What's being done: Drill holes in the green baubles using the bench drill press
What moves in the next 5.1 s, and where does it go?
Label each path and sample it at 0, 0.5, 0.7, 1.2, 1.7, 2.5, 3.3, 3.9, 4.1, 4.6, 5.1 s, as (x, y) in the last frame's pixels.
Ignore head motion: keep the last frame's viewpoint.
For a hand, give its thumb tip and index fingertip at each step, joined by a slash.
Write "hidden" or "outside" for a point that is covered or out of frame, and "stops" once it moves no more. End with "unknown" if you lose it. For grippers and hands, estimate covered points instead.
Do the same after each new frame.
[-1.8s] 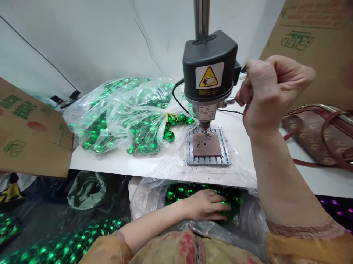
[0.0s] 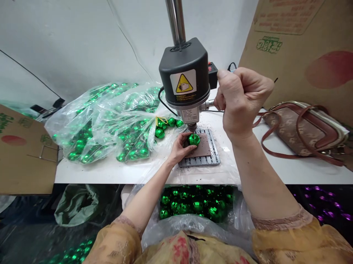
drill press feed lever: (216, 101) (216, 103) (216, 104) (216, 109) (216, 109) (215, 102) (214, 102) (217, 101) (216, 101) (216, 100) (215, 106)
green faceted bauble: (194, 140) (195, 142) (196, 141) (195, 141) (195, 140) hidden (230, 218) stops
green faceted bauble: (159, 133) (159, 133) (159, 133) (159, 133) (159, 133) (159, 133) (169, 131) (188, 141) (192, 140) (195, 141) (195, 141)
right hand: (221, 64)/(226, 102) (219, 68)/(227, 105) (223, 86)/(232, 116) (222, 109)/(231, 130) (221, 108)/(229, 130) (217, 66)/(228, 95) (214, 61)/(226, 99) (213, 63)/(227, 99) (210, 62)/(226, 100) (214, 64)/(227, 101) (223, 98)/(232, 124)

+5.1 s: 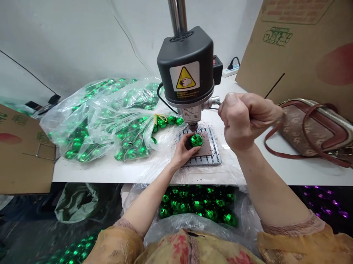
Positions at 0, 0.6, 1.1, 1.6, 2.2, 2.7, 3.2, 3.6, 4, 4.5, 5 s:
green faceted bauble: (196, 141) (196, 140) (194, 147) (229, 214) hidden hidden hidden hidden hidden hidden hidden
green faceted bauble: hidden hidden hidden hidden (161, 122) (173, 136) (189, 140) (194, 140) stops
left hand: (202, 146)/(194, 133) (202, 146)/(194, 133) (201, 151)/(191, 140) (232, 230)/(238, 209) (164, 128)/(167, 119) (174, 134)/(171, 128) (194, 144)/(189, 135) (200, 144)/(192, 133) (202, 145)/(195, 133) (202, 144)/(193, 135) (202, 144)/(193, 135)
right hand: (231, 96)/(239, 124) (226, 113)/(236, 134) (223, 59)/(236, 97) (223, 56)/(237, 96) (225, 55)/(232, 100) (229, 54)/(232, 100) (228, 57)/(233, 100) (229, 56)/(232, 100) (227, 56)/(233, 100) (231, 87)/(239, 118) (228, 103)/(237, 127)

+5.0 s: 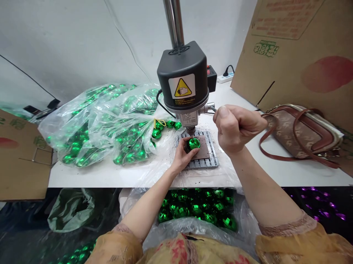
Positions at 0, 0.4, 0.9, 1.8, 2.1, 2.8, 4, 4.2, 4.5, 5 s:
green faceted bauble: (194, 144) (195, 144) (201, 175) hidden hidden hidden hidden hidden hidden hidden
green faceted bauble: (156, 134) (156, 134) (156, 134) (153, 134) (159, 131) (186, 145) (194, 144) stops
left hand: (200, 148)/(191, 139) (200, 148)/(191, 139) (212, 183)/(203, 169) (163, 133)/(160, 133) (162, 129)/(159, 126) (191, 147)/(184, 139) (200, 149)/(193, 137) stops
right hand: (221, 110)/(230, 131) (216, 123)/(231, 140) (215, 68)/(229, 102) (214, 69)/(227, 106) (219, 70)/(224, 106) (216, 70)/(226, 107) (221, 94)/(230, 123) (223, 103)/(231, 128) (221, 110)/(231, 132) (217, 123)/(231, 140)

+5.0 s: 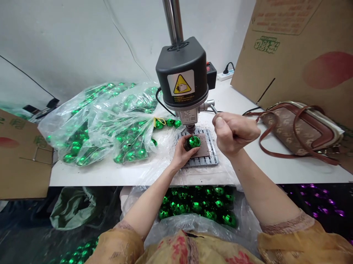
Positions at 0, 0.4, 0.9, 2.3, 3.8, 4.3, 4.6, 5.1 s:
drill press feed lever: (216, 113) (216, 103) (215, 104) (215, 102) (215, 107) (215, 110) (216, 111) (215, 104)
green faceted bauble: (194, 142) (190, 149) (217, 197) hidden hidden hidden hidden hidden
green faceted bauble: hidden hidden hidden (187, 142) (194, 143) (195, 143) (194, 143) (191, 145)
left hand: (200, 147)/(193, 136) (198, 153)/(188, 144) (214, 206)/(218, 202) (190, 144)/(186, 135) (200, 147)/(193, 136) (200, 147)/(192, 136) (200, 147)/(193, 136) (199, 148)/(189, 139)
right hand: (217, 120)/(231, 137) (215, 67)/(230, 100) (216, 67)/(229, 99) (217, 64)/(232, 102) (222, 98)/(232, 124) (219, 114)/(231, 133) (218, 119)/(233, 135) (213, 63)/(226, 101)

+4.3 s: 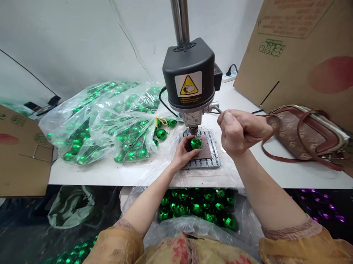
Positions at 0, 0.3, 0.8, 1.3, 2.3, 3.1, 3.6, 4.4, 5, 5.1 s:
drill press feed lever: (221, 112) (221, 114) (221, 107) (221, 107) (222, 106) (222, 105) (221, 106) (220, 111) (222, 113) (220, 108)
green faceted bauble: (196, 144) (196, 145) (193, 147) (228, 218) hidden hidden hidden hidden hidden hidden
green faceted bauble: (162, 135) (162, 135) (162, 135) (162, 135) (184, 143) (195, 145) stops
left hand: (202, 149)/(194, 137) (201, 149)/(194, 137) (201, 149)/(191, 141) (228, 228)/(235, 219) (187, 145)/(183, 135) (200, 149)/(195, 137) stops
right hand: (225, 117)/(236, 136) (223, 121)/(238, 138) (221, 66)/(233, 104) (223, 68)/(235, 102) (225, 70)/(233, 106) (228, 70)/(232, 107) (227, 83)/(234, 116) (227, 110)/(237, 133) (225, 113)/(233, 135) (225, 91)/(231, 120)

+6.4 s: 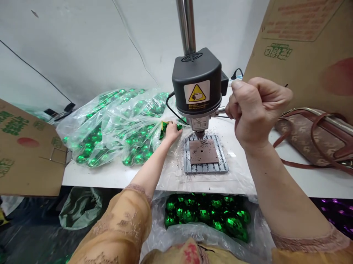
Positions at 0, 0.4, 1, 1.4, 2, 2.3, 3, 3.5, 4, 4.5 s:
drill press feed lever: (227, 109) (229, 109) (230, 109) (230, 110) (229, 112) (230, 115) (230, 120) (231, 112) (226, 112) (227, 111)
green faceted bauble: (178, 127) (179, 135) (199, 146) (204, 148) (204, 147) (204, 147) (204, 148) (232, 202) hidden hidden
left hand: (182, 130)/(181, 124) (177, 131)/(175, 131) (201, 149)/(194, 141) (207, 152)/(200, 142) (209, 152)/(200, 141) (209, 152)/(201, 142) (209, 152)/(200, 142) (231, 210)/(227, 192) unknown
right hand: (239, 80)/(242, 112) (240, 82)/(242, 114) (239, 80)/(242, 116) (234, 84)/(243, 116) (238, 105)/(247, 131) (237, 113)/(248, 136) (230, 128)/(245, 145) (230, 78)/(247, 110) (231, 80)/(242, 113) (234, 83)/(242, 115)

